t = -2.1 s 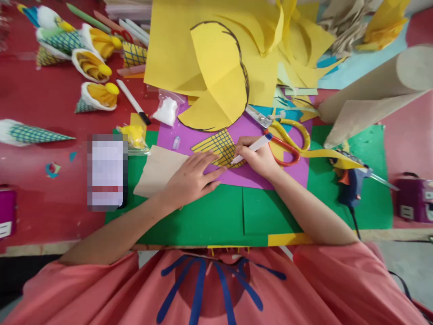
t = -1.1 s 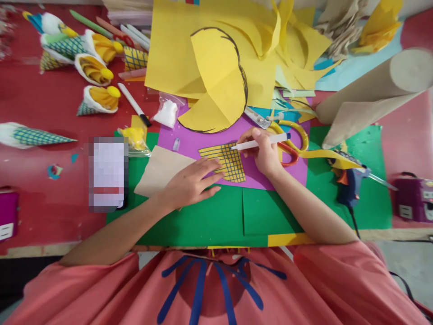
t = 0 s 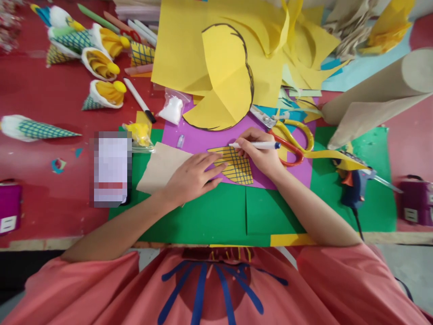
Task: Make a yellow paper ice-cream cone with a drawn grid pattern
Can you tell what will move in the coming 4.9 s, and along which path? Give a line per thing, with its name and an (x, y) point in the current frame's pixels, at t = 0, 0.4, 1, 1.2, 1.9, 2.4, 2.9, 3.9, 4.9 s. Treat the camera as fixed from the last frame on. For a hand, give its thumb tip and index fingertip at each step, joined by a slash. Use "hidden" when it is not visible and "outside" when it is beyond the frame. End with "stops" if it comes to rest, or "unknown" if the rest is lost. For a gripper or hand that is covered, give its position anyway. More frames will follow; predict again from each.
yellow fan-shaped paper with grid pattern: (235, 165) (235, 165) (235, 165) (236, 164) (236, 162) (235, 161) (233, 158) (230, 154) (227, 146)

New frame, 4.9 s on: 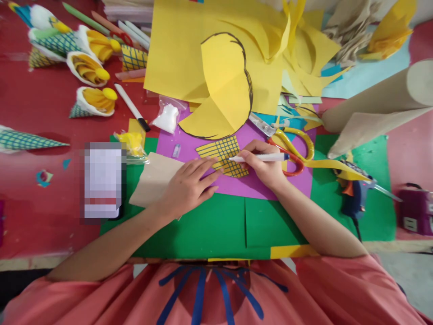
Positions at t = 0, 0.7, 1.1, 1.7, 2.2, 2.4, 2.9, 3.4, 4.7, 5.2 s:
yellow fan-shaped paper with grid pattern: (225, 155) (224, 154) (224, 154) (223, 154) (223, 154) (231, 163) (237, 173) (237, 177) (233, 164) (232, 162)
white marker with blue end: (259, 158) (254, 161) (252, 161) (254, 162) (257, 161) (266, 154) (265, 155) (251, 160) (251, 160) (257, 158)
left hand: (214, 186)/(225, 171) (214, 186)/(225, 174) (213, 186)/(224, 175) (213, 186)/(225, 175) (214, 186)/(223, 175) (217, 194)/(227, 179) (214, 186)/(222, 173) (215, 187)/(223, 175) (212, 185)/(222, 172) (213, 184)/(222, 170)
right hand: (239, 152)/(240, 159) (234, 158)/(238, 166) (234, 159)/(239, 167) (237, 160)/(242, 169) (239, 159)/(244, 168) (249, 146)/(247, 157) (249, 145)/(242, 155) (232, 155)/(231, 159) (233, 157)/(234, 163) (239, 154)/(241, 163)

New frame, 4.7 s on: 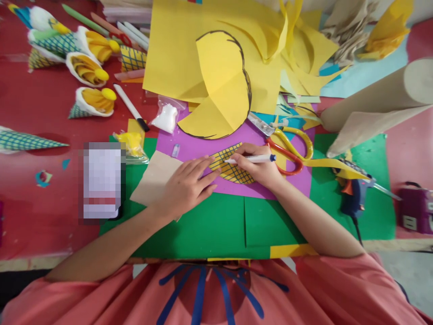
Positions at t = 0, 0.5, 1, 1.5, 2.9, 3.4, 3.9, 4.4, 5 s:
yellow fan-shaped paper with grid pattern: (232, 163) (231, 162) (229, 161) (227, 157) (228, 156) (237, 172) stops
white marker with blue end: (250, 160) (256, 158) (253, 161) (252, 160) (254, 163) (265, 154) (251, 158) (249, 159) (257, 159)
left hand: (212, 185)/(221, 172) (212, 184)/(221, 170) (213, 187)/(223, 174) (213, 186)/(224, 172) (213, 187)/(225, 173) (217, 197)/(230, 186) (217, 194)/(227, 179) (217, 192)/(223, 181) (216, 191)/(223, 181)
right hand: (232, 156)/(233, 162) (238, 153)/(240, 162) (236, 159)/(238, 168) (234, 157)/(236, 165) (237, 162)/(245, 171) (248, 145)/(245, 154) (232, 154)/(232, 159) (230, 156)/(231, 162) (236, 156)/(237, 165)

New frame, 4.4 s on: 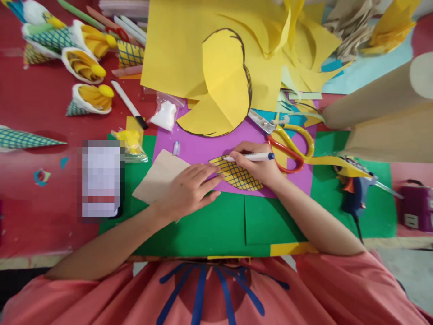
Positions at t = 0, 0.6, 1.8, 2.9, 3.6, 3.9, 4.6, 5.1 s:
yellow fan-shaped paper with grid pattern: (238, 173) (238, 171) (230, 158) (230, 158) (240, 173) stops
white marker with blue end: (249, 157) (258, 157) (252, 159) (252, 162) (258, 156) (249, 158) stops
right hand: (230, 154)/(231, 160) (236, 154)/(237, 163) (233, 158)/(238, 168) (236, 161)/(244, 171) (238, 149)/(236, 155) (229, 155)/(229, 158) (228, 155)/(228, 158) (230, 156)/(231, 163)

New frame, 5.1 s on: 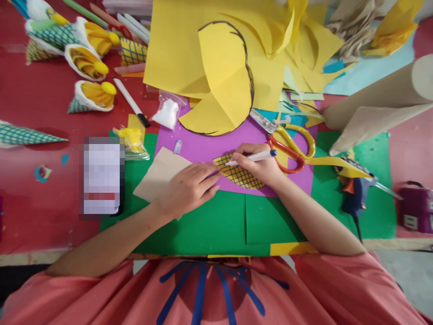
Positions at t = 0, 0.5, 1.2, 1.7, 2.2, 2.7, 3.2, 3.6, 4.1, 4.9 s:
yellow fan-shaped paper with grid pattern: (240, 172) (241, 171) (234, 162) (234, 161) (235, 161) (236, 170) stops
white marker with blue end: (252, 158) (262, 152) (252, 159) (252, 161) (254, 161) (246, 153) (241, 151) (240, 151) (242, 152) (243, 155)
right hand: (232, 155)/(232, 162) (243, 147)/(242, 157) (233, 157)/(236, 166) (234, 160)/(240, 170) (236, 161)/(241, 171) (225, 148)/(226, 155) (222, 147)/(225, 156) (221, 147)/(224, 156) (223, 149)/(224, 156) (228, 155)/(233, 164)

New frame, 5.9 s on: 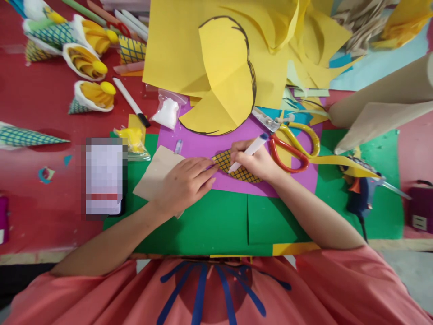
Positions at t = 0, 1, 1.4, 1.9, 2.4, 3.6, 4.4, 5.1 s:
yellow fan-shaped paper with grid pattern: (237, 167) (241, 165) (241, 165) (241, 165) (241, 165) (241, 165) (238, 163) (223, 158)
white marker with blue end: (248, 153) (278, 153) (258, 165) (254, 166) (243, 179) (238, 185) (195, 134) (195, 134)
small clear marker cap with blue tip: (179, 146) (182, 149) (204, 165) (195, 162) (207, 180) (205, 186) (171, 144) (171, 144)
beige tissue square: (161, 177) (178, 189) (172, 192) stops
left hand: (212, 179)/(219, 170) (185, 155)/(187, 147) (200, 171)/(209, 161) (198, 164)/(197, 158) (211, 184)/(207, 178) (211, 192)/(211, 183) (198, 169)/(200, 170) (210, 160)/(213, 163)
right hand: (232, 155)/(236, 164) (280, 146)/(269, 144) (262, 165)/(260, 161) (263, 165)/(255, 161) (248, 179)/(239, 175) (243, 188)/(234, 183) (253, 160)/(256, 157) (252, 171)/(249, 166)

